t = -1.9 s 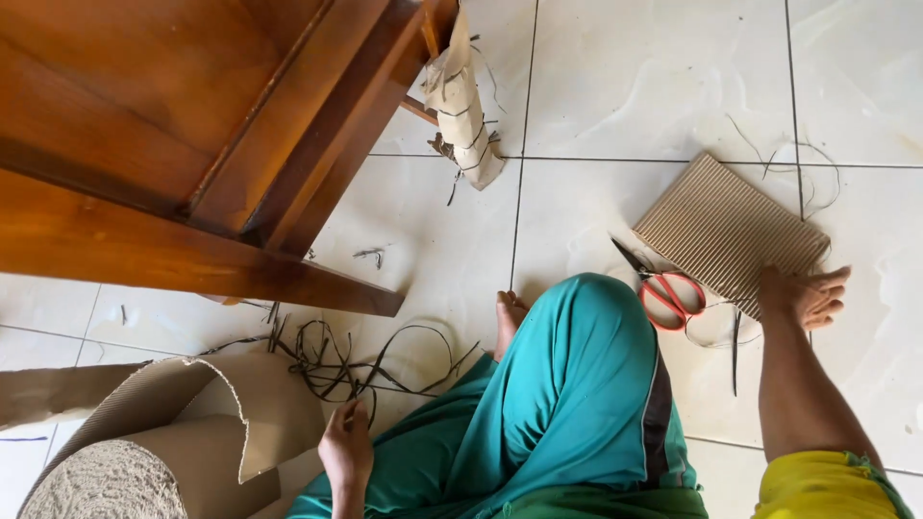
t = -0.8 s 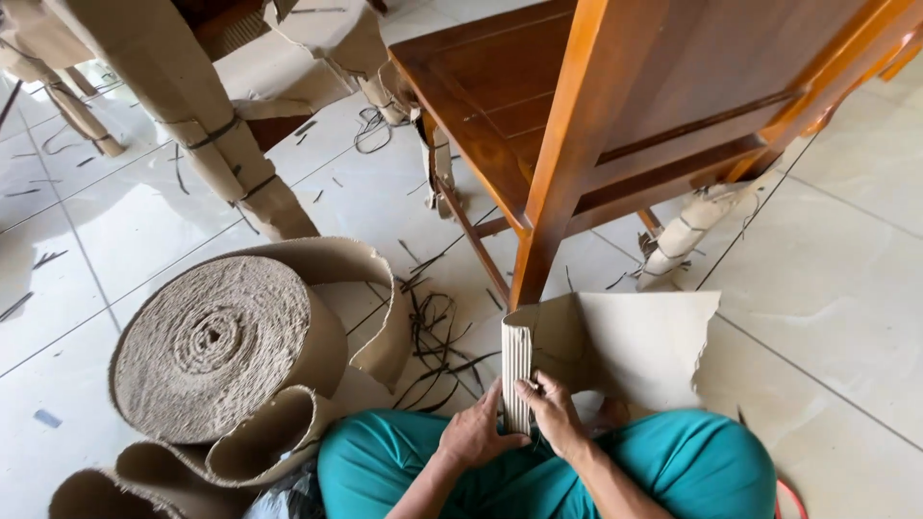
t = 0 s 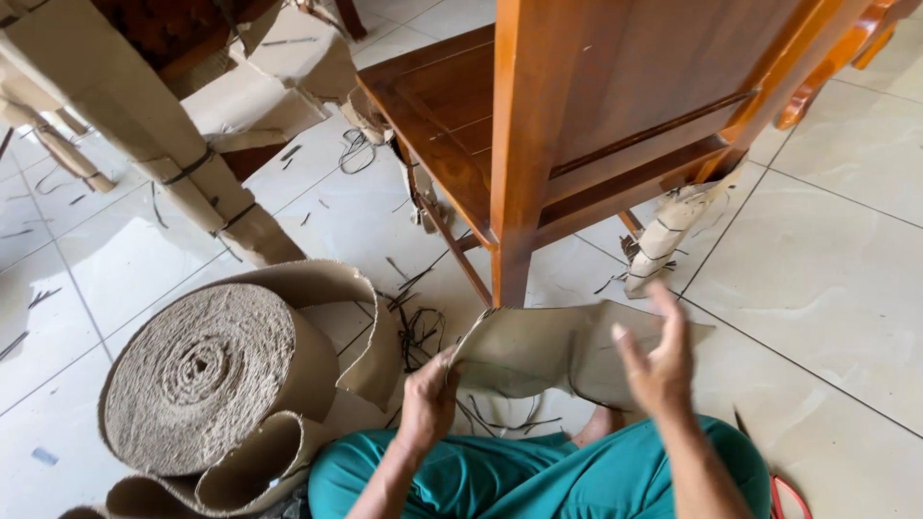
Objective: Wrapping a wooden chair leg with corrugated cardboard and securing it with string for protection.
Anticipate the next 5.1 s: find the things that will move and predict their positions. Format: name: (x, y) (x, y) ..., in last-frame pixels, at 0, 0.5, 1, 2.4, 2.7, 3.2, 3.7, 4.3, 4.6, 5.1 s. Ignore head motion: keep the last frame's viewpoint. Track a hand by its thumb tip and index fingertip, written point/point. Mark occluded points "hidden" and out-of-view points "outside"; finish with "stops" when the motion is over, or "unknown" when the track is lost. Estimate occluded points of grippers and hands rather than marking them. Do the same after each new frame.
corrugated cardboard sheet: (555, 353) (504, 320) (613, 322) (566, 397) (552, 400) (541, 399) (550, 341) (686, 304) (711, 326) (638, 342)
thin pale string: (573, 358) (498, 338) (646, 321) (661, 371) (612, 355) (729, 345) (717, 404) stops
left hand: (458, 373)/(464, 347) (381, 289)/(394, 297) (456, 380)/(444, 339) (535, 385)/(544, 345) (522, 393)/(536, 351) (499, 397)/(509, 354) (463, 374)/(460, 354) (506, 376)/(506, 375) (522, 374)/(515, 368) (530, 384)/(549, 382)
right hand: (618, 333)/(660, 287) (657, 356)/(676, 329) (743, 310)/(755, 323) (661, 302)/(661, 297) (597, 338)/(597, 348) (837, 325)/(835, 326) (769, 410)/(773, 349) (752, 333)/(766, 380) (728, 353)/(736, 348) (671, 379)/(655, 365)

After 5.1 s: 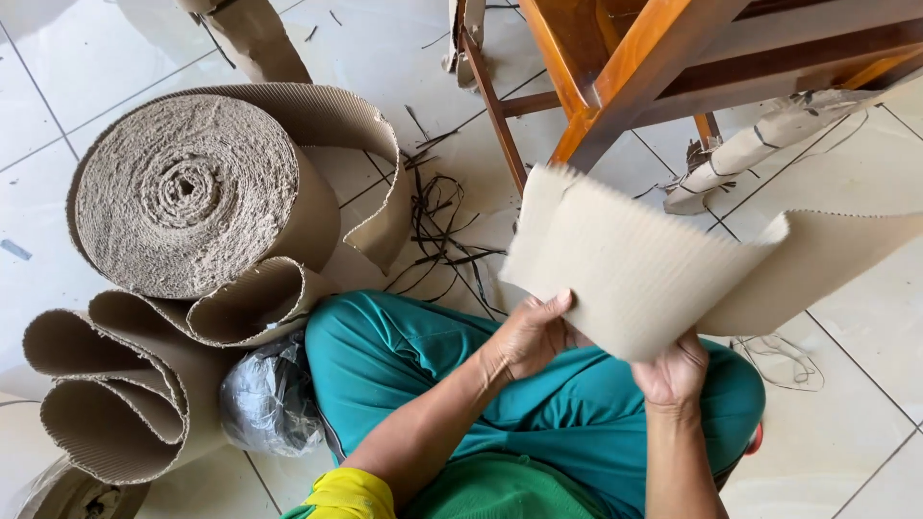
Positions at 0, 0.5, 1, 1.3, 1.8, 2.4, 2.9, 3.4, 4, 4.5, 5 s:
corrugated cardboard sheet: (685, 274) (630, 214) (602, 176) (602, 165) (632, 246) (617, 322) (562, 282) (527, 293) (617, 158) (619, 151) (607, 137)
left hand: (567, 293)/(584, 295) (552, 196)/(562, 184) (549, 158)/(542, 133) (546, 164)/(517, 129) (568, 276)/(572, 268) (522, 260)/(519, 257) (547, 237)/(525, 210) (565, 252)/(534, 226) (560, 245)/(509, 203) (564, 228)/(491, 194) (625, 198)/(521, 156)
right hand: (694, 316)/(683, 300) (648, 248)/(708, 204) (613, 208)/(619, 199) (628, 219)/(636, 214) (599, 277)/(610, 278) (672, 260)/(722, 231) (607, 251)/(628, 239) (581, 292)/(563, 275) (669, 162)/(687, 156) (690, 161)/(732, 133) (693, 163)/(743, 130)

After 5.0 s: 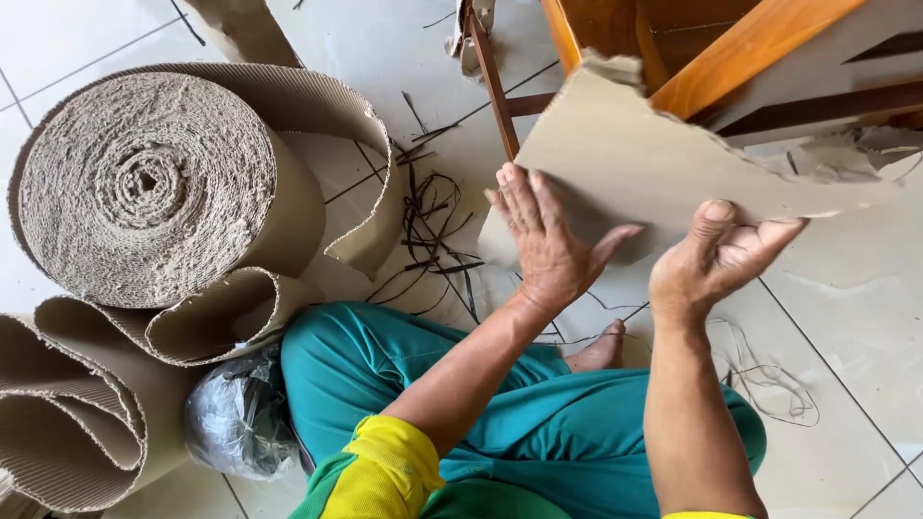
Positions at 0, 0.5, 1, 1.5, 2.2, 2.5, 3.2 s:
corrugated cardboard sheet: (635, 166) (647, 137) (634, 159) (623, 147) (623, 137) (620, 131) (631, 140)
left hand: (641, 228)/(539, 177) (663, 200)/(593, 124) (633, 211)/(593, 118) (639, 214)/(618, 189) (621, 195)/(625, 150) (607, 196)/(599, 158) (606, 214)/(606, 140)
right hand: (728, 209)/(786, 179) (724, 181)/(728, 162) (566, 234)/(642, 218) (553, 234)/(644, 200) (546, 186)/(615, 148) (544, 191)/(602, 150) (568, 173)/(636, 144)

